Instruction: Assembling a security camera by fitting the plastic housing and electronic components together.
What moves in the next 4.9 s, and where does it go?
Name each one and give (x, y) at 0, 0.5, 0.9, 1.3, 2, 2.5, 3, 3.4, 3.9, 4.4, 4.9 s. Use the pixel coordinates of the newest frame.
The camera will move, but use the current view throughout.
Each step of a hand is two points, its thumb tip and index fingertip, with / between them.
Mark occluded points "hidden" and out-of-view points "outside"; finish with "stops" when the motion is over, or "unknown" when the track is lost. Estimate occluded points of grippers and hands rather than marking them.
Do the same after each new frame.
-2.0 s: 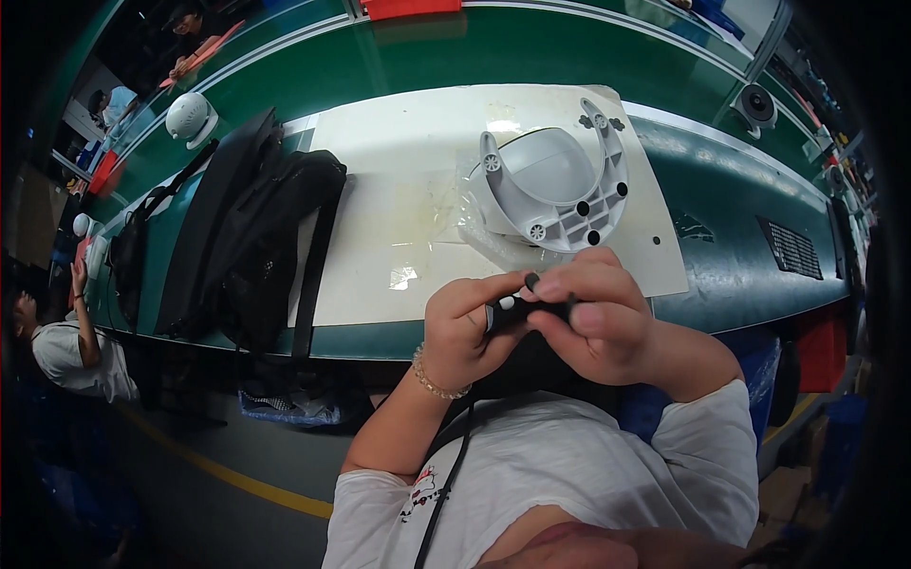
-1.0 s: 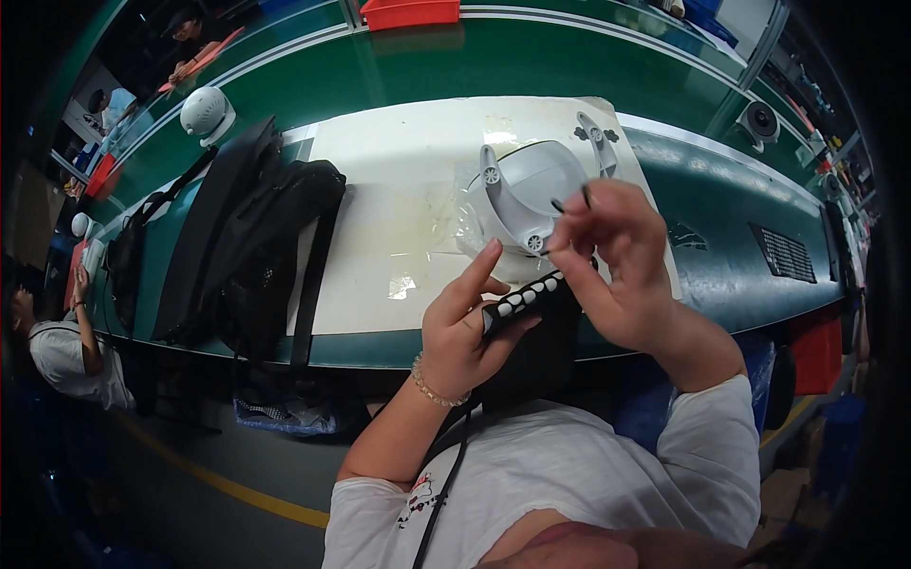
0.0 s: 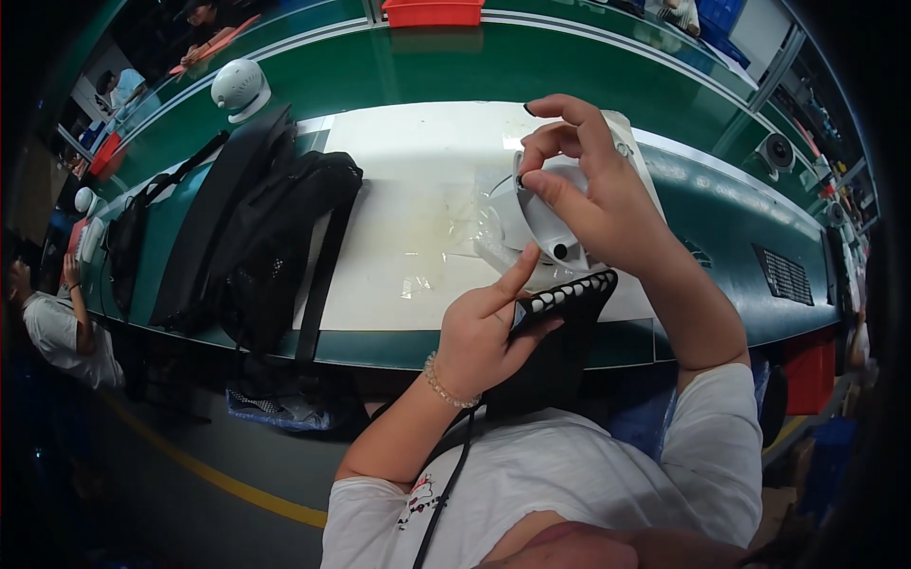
black adhesive pad sheet: (555, 346) (553, 350) (554, 350) (551, 346) (547, 345) (539, 338) (536, 334) (536, 334) (536, 332) (539, 333) (466, 232)
white round camera with stand: (558, 206) (558, 206) (558, 206) (558, 206) (616, 70) (581, 58) (698, 74) stops
small black round pad: (528, 108) (585, 134) (618, 152) (615, 148) hidden hidden hidden hidden hidden hidden hidden
left hand: (547, 322)/(520, 311) (545, 322)/(516, 314) (543, 325)/(504, 324) (539, 323)/(502, 322) (533, 328)/(517, 295) (521, 322)/(516, 277) (516, 322)/(499, 262) (515, 323)/(497, 260) (520, 316)/(516, 285) (527, 306)/(523, 271) (434, 190)/(426, 175)
right hand: (541, 183)/(534, 110) (581, 184)/(579, 145) (630, 146)/(618, 152) (629, 168)/(625, 138) (591, 80)/(593, 74) (551, 106)/(554, 100) (814, 359)/(838, 386) (841, 389)/(856, 399) (848, 397)/(851, 389) unknown

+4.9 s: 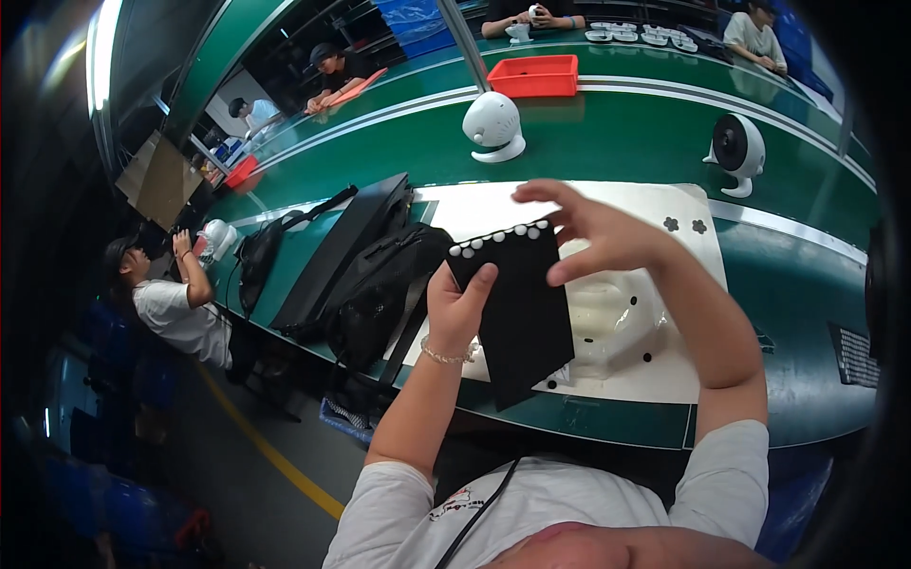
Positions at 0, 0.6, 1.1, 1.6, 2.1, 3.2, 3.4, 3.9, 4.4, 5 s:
black adhesive pad sheet: (518, 306) (516, 325) (511, 319) (514, 319) (483, 326) (526, 394) (531, 407) (526, 421) (540, 416) (538, 422)
white round camera with stand: (492, 124) (492, 124) (492, 124) (546, 120) (580, 217) (578, 282) stops
left hand: (493, 271)/(491, 257) (491, 275)/(485, 274) (487, 269)/(486, 264) (497, 267)/(499, 265) (461, 282)/(459, 269) (522, 371)/(504, 358) (534, 381)/(516, 369) (540, 398)/(529, 388) (545, 389)/(541, 380) (547, 393)/(538, 385)
right hand: (556, 280)/(523, 189) (519, 270)/(515, 266) (540, 249)/(514, 208) (538, 162)/(547, 151) (634, 161)/(623, 168) (564, 381)/(564, 373) (565, 377)/(559, 363) (559, 411)/(541, 416) (564, 384)/(555, 360) (559, 391)/(531, 373)

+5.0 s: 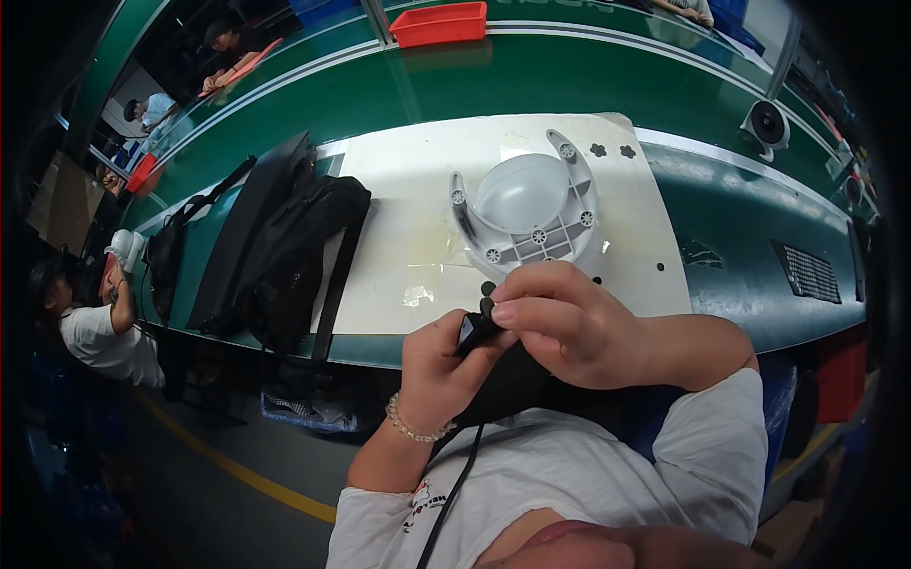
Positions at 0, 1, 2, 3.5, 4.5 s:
black adhesive pad sheet: (505, 370) (552, 347) (557, 346) (555, 342) (542, 357)
small black round pad: (487, 304) (547, 175) (562, 210) (574, 235) (574, 235)
small black round pad: (488, 287) (565, 137) (602, 207) (613, 213) (611, 216)
left hand: (505, 335)/(492, 329) (545, 321)/(524, 301) (551, 317)/(526, 302) (548, 314)/(503, 319) (536, 348)/(513, 328)
right hand: (524, 330)/(497, 311) (597, 227)/(567, 136) (612, 270)/(590, 219) (622, 215)/(620, 209) (570, 336)/(576, 300)

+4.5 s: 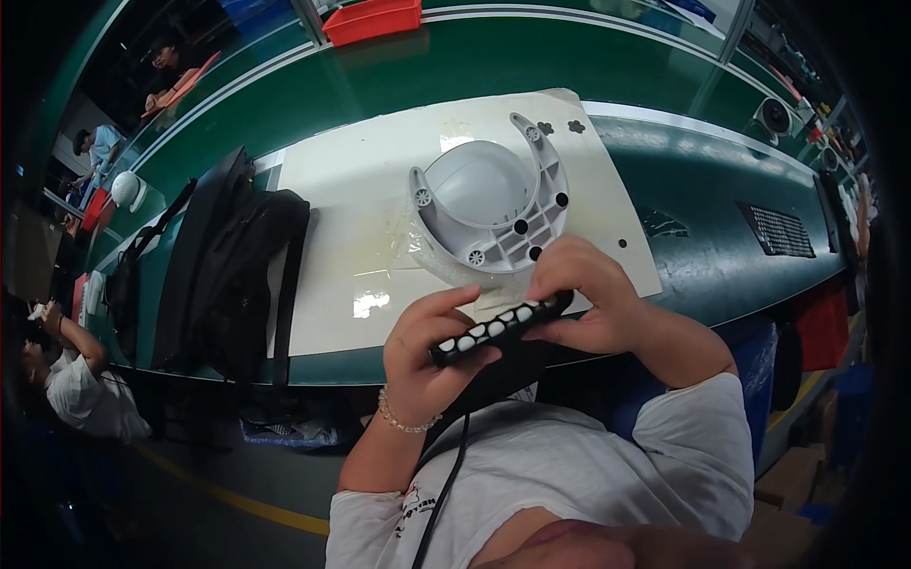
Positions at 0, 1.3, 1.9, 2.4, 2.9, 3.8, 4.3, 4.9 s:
black adhesive pad sheet: (503, 358) (489, 341) (496, 360) (491, 355) (495, 359) (499, 359) (502, 349) (502, 346)
left hand: (496, 348)/(467, 331) (470, 329)/(457, 320) (495, 337)/(485, 327) (484, 328)/(473, 310) (497, 301)/(485, 286) stops
right hand: (530, 333)/(531, 294) (558, 317)/(576, 299) (535, 325)/(559, 326) (516, 273)/(521, 213) (504, 282)/(467, 264) (463, 211)/(418, 185) (550, 112)/(546, 117) (553, 140)/(550, 129)

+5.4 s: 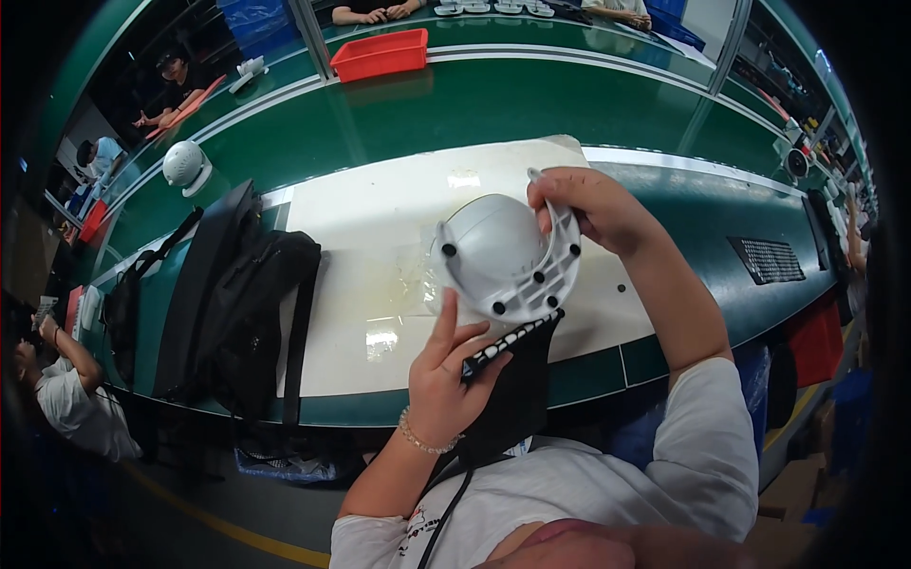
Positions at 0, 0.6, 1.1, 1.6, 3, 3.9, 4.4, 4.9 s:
black adhesive pad sheet: (512, 387) (510, 381) (483, 303) (459, 308) (476, 313) stops
white round camera with stand: (504, 252) (594, 87) (695, 94) stops
left hand: (501, 355)/(491, 340) (496, 362)/(489, 344) (478, 261)/(472, 232) (456, 255)/(451, 237) (473, 261)/(466, 245) stops
right hand: (546, 174)/(534, 199) (555, 132)/(563, 128) (555, 150)/(564, 137) (542, 166)/(547, 154) (551, 171)/(554, 157) stops

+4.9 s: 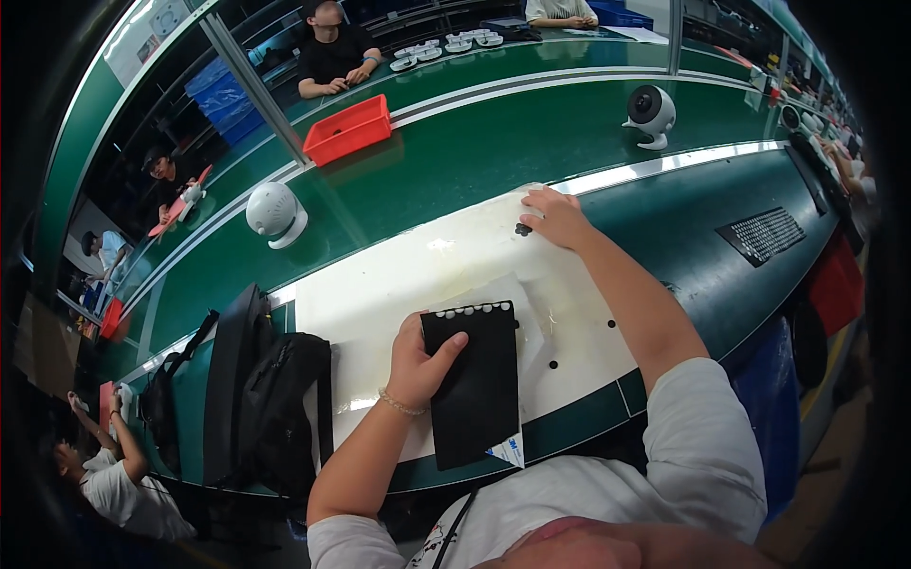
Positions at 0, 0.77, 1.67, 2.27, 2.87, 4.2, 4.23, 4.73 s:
black adhesive pad sheet: (474, 384) (476, 381) (449, 355) (453, 359) (430, 377) (442, 389) (439, 389) (376, 409)
white round camera with stand: (275, 213) (275, 213) (275, 213) (275, 213) (275, 213) (411, 141) (411, 144) (459, 310)
left hand: (461, 336)/(453, 322) (463, 335)/(454, 320) (415, 310)/(404, 289) (415, 307)/(415, 305) (410, 341)/(411, 326) (434, 353)/(437, 344) (431, 354)/(434, 343) (345, 394)/(339, 365)
right hand: (526, 219)/(527, 204) (526, 218)/(527, 204) (452, 310)/(432, 270) (451, 297)/(443, 289) (404, 242)/(396, 231) (409, 179)/(417, 167) (410, 173)/(419, 164) (506, 237)/(492, 243)

